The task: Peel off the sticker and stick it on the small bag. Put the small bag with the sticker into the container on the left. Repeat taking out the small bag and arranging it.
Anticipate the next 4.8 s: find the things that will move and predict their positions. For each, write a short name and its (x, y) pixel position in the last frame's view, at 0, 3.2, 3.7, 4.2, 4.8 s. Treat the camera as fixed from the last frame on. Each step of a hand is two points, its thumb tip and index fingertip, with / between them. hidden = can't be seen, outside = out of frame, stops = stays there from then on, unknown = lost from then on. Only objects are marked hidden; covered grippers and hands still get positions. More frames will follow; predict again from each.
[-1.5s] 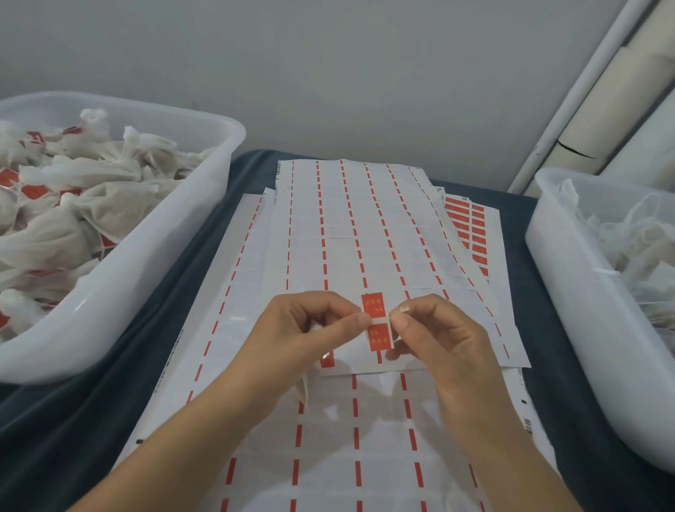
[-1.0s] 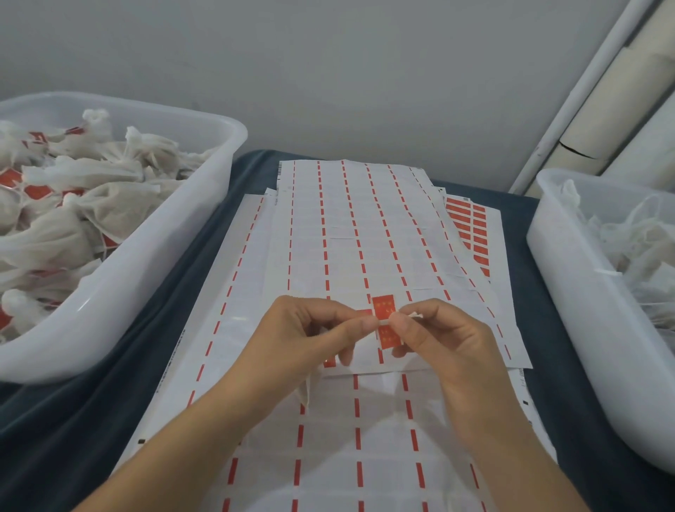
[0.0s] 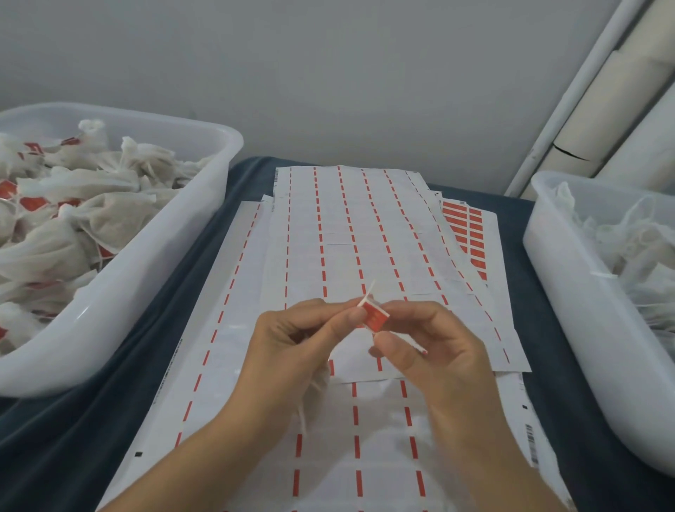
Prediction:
small white drawstring bag: hidden hidden hidden (614, 215) (367, 357)
left hand: (365, 320)/(380, 310) (302, 452)/(307, 424) (327, 410)/(321, 377) (321, 355)/(341, 322) (359, 316)/(371, 316)
right hand: (362, 334)/(371, 313) (580, 267)/(593, 237) (583, 263)/(597, 274) (595, 172)/(595, 180) (369, 338)/(367, 318)

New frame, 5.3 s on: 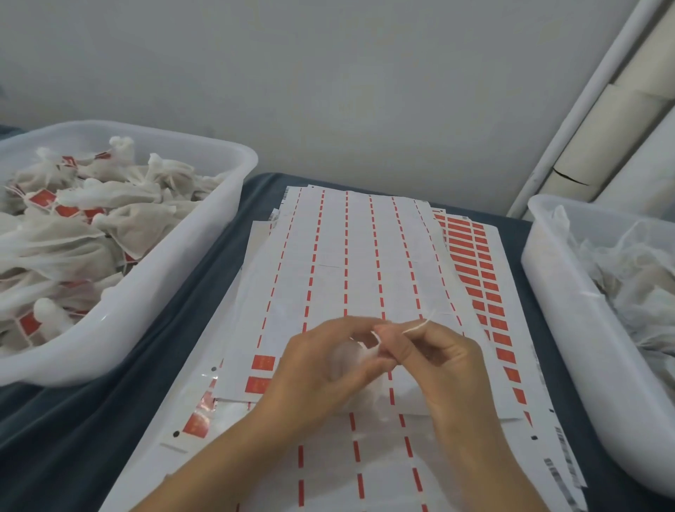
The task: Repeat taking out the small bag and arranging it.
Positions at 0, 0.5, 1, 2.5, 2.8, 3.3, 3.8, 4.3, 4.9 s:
small white drawstring bag: (353, 367) (358, 365) (344, 326) (383, 381) (387, 384) (377, 375) (369, 371) (363, 380) (379, 352)
left hand: (402, 353)/(401, 327) (386, 335)/(392, 324) (344, 303)/(377, 335) (390, 377)/(375, 400) (386, 361)/(391, 375) (382, 354)/(383, 371) (366, 337)/(356, 321) (368, 328)/(358, 311) (376, 345)/(376, 335)
right hand: (387, 331)/(372, 338) (450, 303)/(430, 315) (343, 427)/(341, 424) (371, 332)/(370, 344) (382, 334)/(381, 314) (382, 337)/(361, 341) (374, 352)/(359, 342) (368, 352)/(339, 354) (380, 339)/(351, 337)

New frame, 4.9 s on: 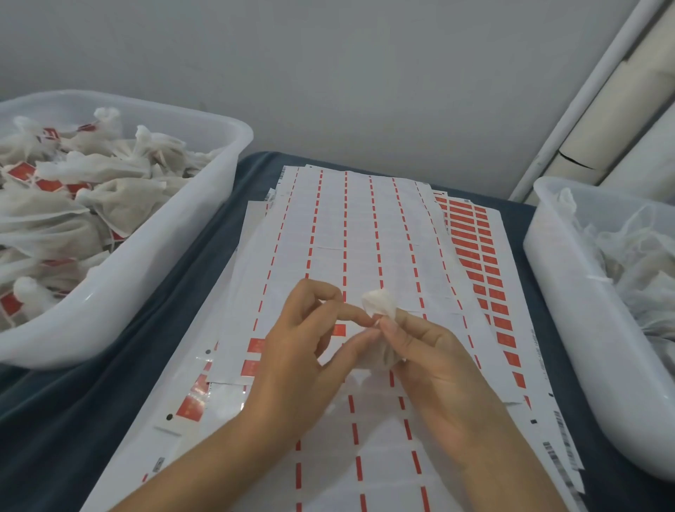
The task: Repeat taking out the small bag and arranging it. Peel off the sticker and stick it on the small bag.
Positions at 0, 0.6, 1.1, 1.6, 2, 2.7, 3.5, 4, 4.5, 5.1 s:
small white drawstring bag: (380, 336) (371, 361) (288, 343) hidden hidden hidden hidden hidden hidden hidden
red sticker: (337, 330) (337, 330) (337, 330) (337, 330) (337, 330) (323, 315) (335, 313) (308, 289) (357, 310) (423, 280)
white sticker backing sheet with red dashes: (362, 268) (362, 268) (362, 268) (367, 274) (374, 263) (366, 258) (379, 266) (369, 266) stops
left hand: (376, 329)/(376, 318) (339, 307)/(330, 309) (279, 251)/(290, 268) (367, 364)/(346, 303) (365, 355)/(343, 294) (356, 321)/(347, 300) (345, 319)/(346, 312) (316, 290)/(314, 292) (369, 306)/(363, 293) (385, 337)/(362, 267)
right hand: (381, 323)/(351, 321) (373, 329)/(362, 302) (433, 307)/(453, 284) (480, 292)/(493, 276) (528, 308)/(483, 274) (372, 325)/(389, 292) (358, 329)/(376, 317) (360, 333)/(374, 309) (380, 309)/(348, 344) (425, 300)/(422, 263)

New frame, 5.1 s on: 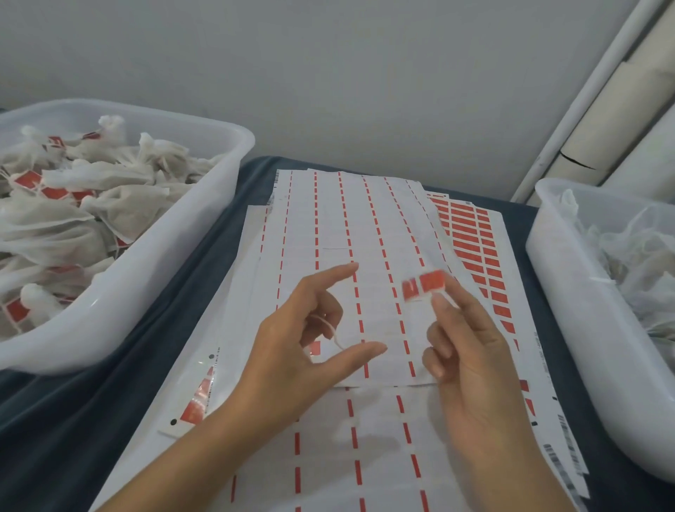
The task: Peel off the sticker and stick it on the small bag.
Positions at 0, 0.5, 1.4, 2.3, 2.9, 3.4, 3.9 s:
small white drawstring bag: hidden hidden (307, 334) (317, 342) (299, 379) (303, 384) hidden
red sticker: (424, 284) (387, 268) (388, 344) (373, 339) (365, 323) (371, 328) (376, 333)
left hand: (387, 340)/(364, 271) (334, 303)/(366, 269) (363, 325)/(370, 334) (373, 333)/(380, 347) (363, 321)/(374, 332) (368, 328)/(375, 343) (386, 336)/(374, 304)
right hand: (427, 304)/(423, 266) (340, 357)/(396, 265) (396, 338)/(380, 309) (369, 341)/(364, 314) (373, 332)/(372, 301) (386, 329)/(378, 322) (383, 328)/(394, 300)

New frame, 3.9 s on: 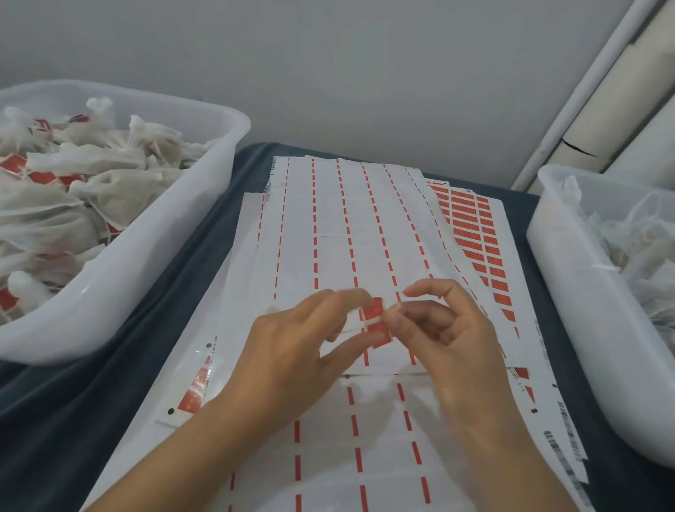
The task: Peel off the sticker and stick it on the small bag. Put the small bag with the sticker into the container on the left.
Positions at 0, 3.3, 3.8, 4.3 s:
red sticker: (377, 322) (60, 241) stops
small white drawstring bag: hidden (674, 277) outside (480, 296)
right hand: (385, 316)/(396, 289) (628, 317)/(632, 288) (674, 267)/outside (499, 252)/(502, 283)

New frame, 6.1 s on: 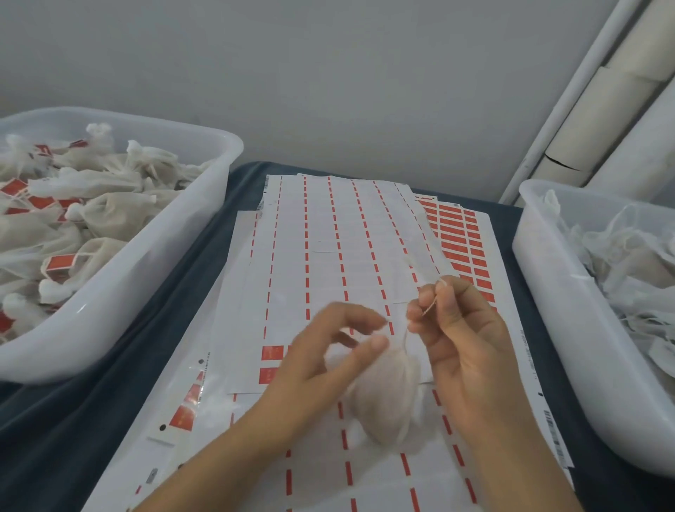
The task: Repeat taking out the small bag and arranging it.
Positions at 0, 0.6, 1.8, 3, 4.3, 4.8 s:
small white drawstring bag: (385, 391) (355, 338) (375, 357) (368, 362) (372, 363) hidden
left hand: (390, 331)/(394, 338) (387, 341)/(392, 380) (363, 317)/(361, 349) (361, 320)/(362, 345) (327, 292)/(330, 315) (257, 285)/(240, 266)
right hand: (440, 295)/(427, 303) (394, 372)/(383, 374) (384, 313)/(375, 311) (368, 337)/(347, 343) (370, 323)/(356, 308) (328, 378)/(333, 377)

